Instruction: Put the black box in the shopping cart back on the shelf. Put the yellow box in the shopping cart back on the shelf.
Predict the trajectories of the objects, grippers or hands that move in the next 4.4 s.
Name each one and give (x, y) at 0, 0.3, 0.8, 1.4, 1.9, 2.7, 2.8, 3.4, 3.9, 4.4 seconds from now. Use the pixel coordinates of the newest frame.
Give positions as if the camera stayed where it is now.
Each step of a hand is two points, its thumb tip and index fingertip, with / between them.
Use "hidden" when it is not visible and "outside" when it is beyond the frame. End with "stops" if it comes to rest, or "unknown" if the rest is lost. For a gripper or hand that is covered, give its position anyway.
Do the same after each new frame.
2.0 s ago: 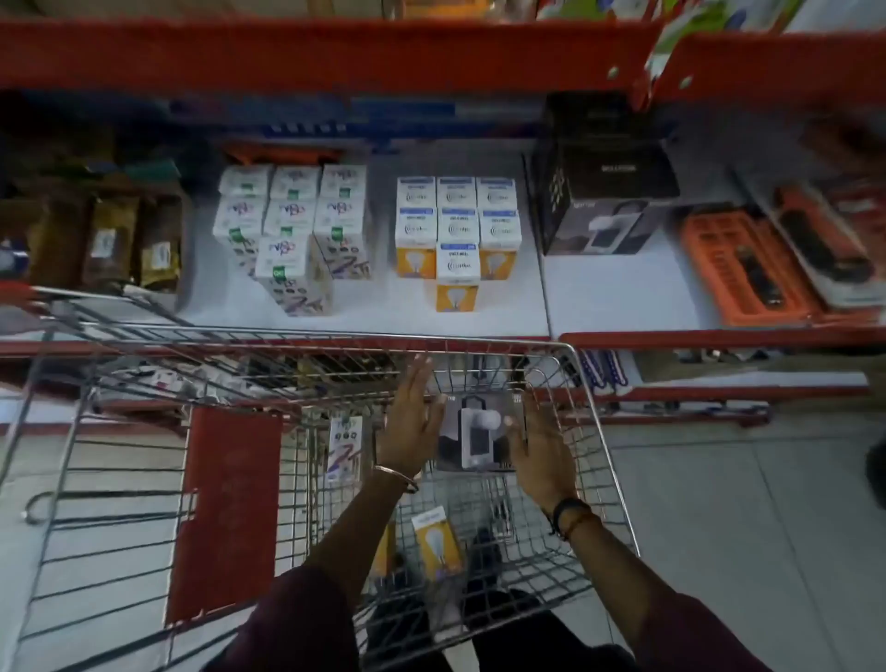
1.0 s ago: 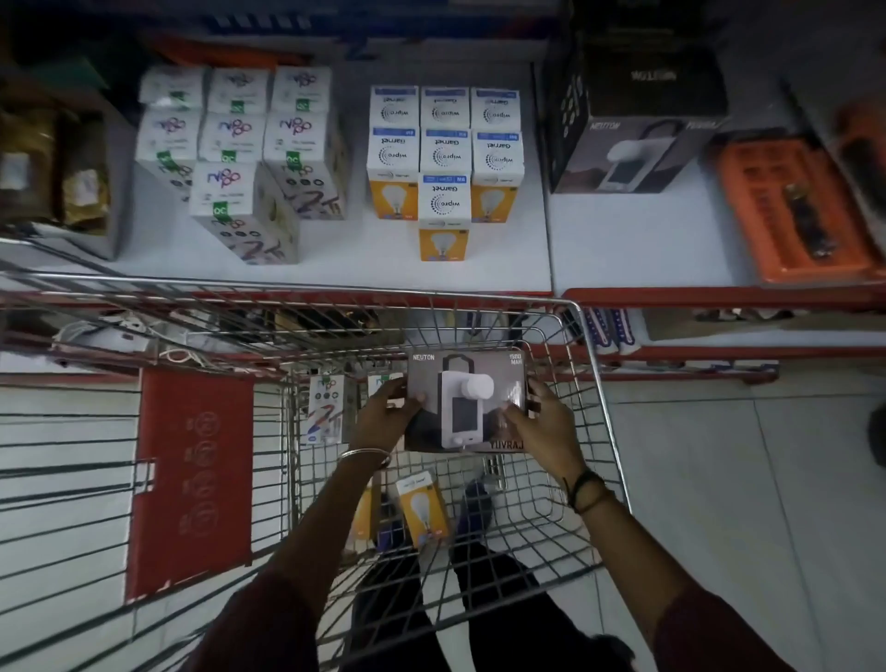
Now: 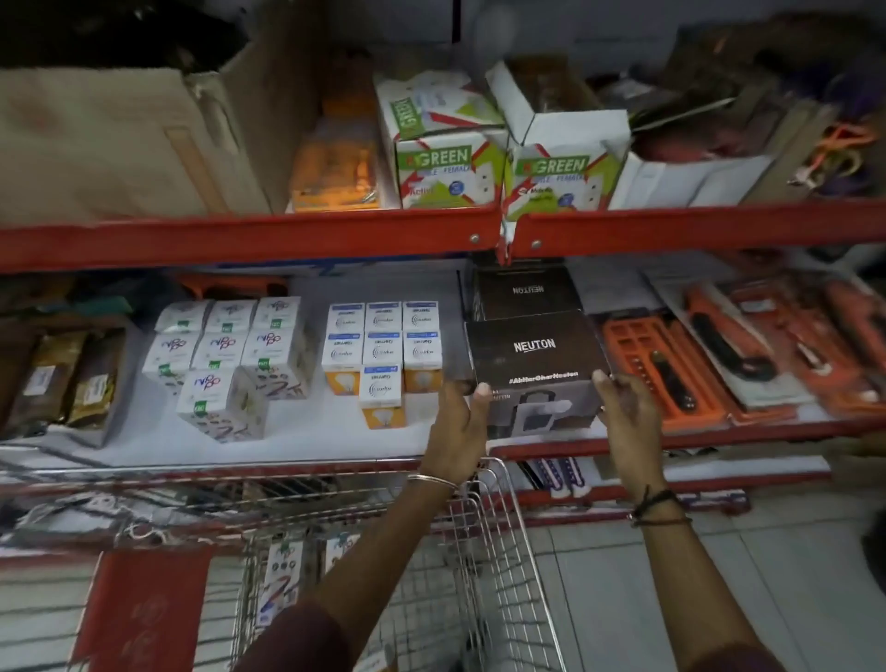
yellow and white bulb box: hidden hidden hidden outside outside (290, 563) (287, 524) (333, 401) stops
yellow and white bulb box: (374, 662) (374, 662) (374, 662) outside outside (368, 563) (384, 524) (430, 401) stops
white Nippo box: (339, 553) (339, 553) (339, 553) (339, 553) (339, 553) (339, 553) (339, 553) (339, 553) (339, 553) (335, 571)
left hand: (489, 383)/(483, 381) (507, 379)/(499, 382) (482, 414)/(471, 395) outside/(296, 635) outside/(289, 661) (278, 600)/(280, 527) (278, 559)/(277, 487) (316, 423)/(322, 386) (311, 437)/(317, 402) (268, 562)/(267, 548)
right hand: (595, 374)/(593, 378) (599, 380)/(599, 382) (595, 401)/(618, 391) (355, 661)/(368, 616) outside/(378, 647) (348, 603)/(371, 527) (371, 563)/(391, 490) (442, 413)/(434, 376) (431, 420)/(430, 385) (333, 571)/(350, 546)

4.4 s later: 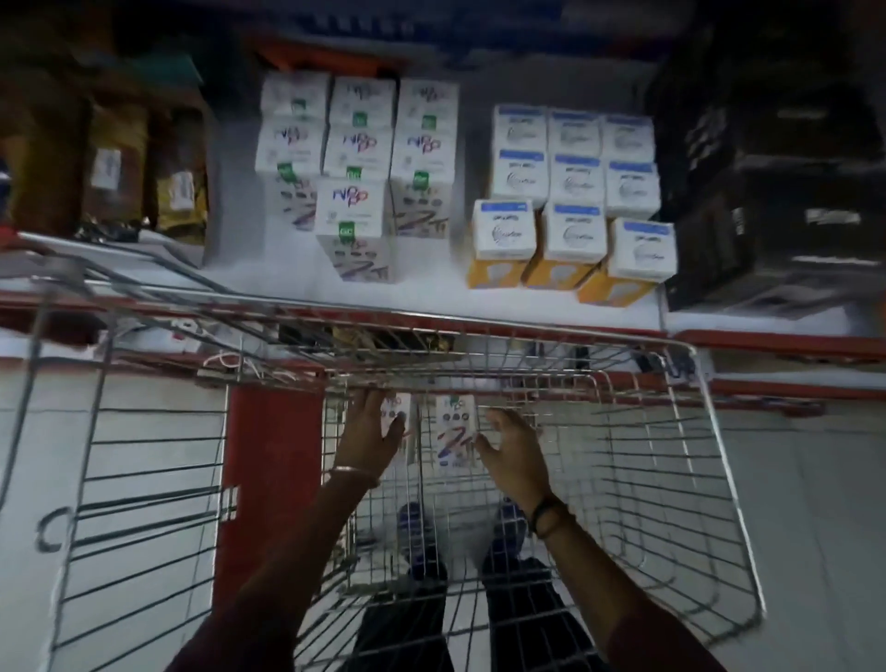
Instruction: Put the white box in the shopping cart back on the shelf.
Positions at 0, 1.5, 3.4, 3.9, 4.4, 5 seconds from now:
white Nippo box: (396, 423) (303, 356) (295, 226) (295, 222) (290, 221) (283, 221)
white Nippo box: (455, 430) (471, 344) (428, 234) (426, 231) (420, 228) (422, 223)
left hand: (403, 416)/(394, 401) (291, 378)/(232, 328) (276, 213)/(281, 243) (277, 213)/(287, 242) (285, 236)/(269, 237) (441, 257)/(423, 194)
right hand: (474, 434)/(484, 411) (445, 383)/(500, 325) (419, 239)/(443, 246) (416, 233)/(442, 242) (404, 227)/(433, 247) (544, 297)/(586, 252)

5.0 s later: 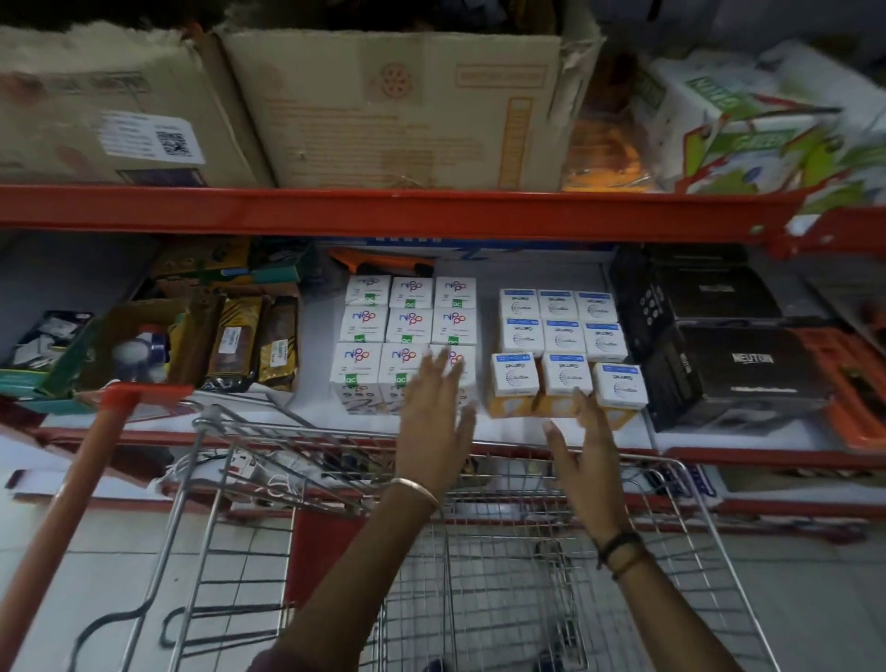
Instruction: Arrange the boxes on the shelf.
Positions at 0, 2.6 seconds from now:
left hand: (474, 399)/(461, 358) (499, 394)/(489, 394)
right hand: (549, 425)/(575, 391) (669, 384)/(619, 400)

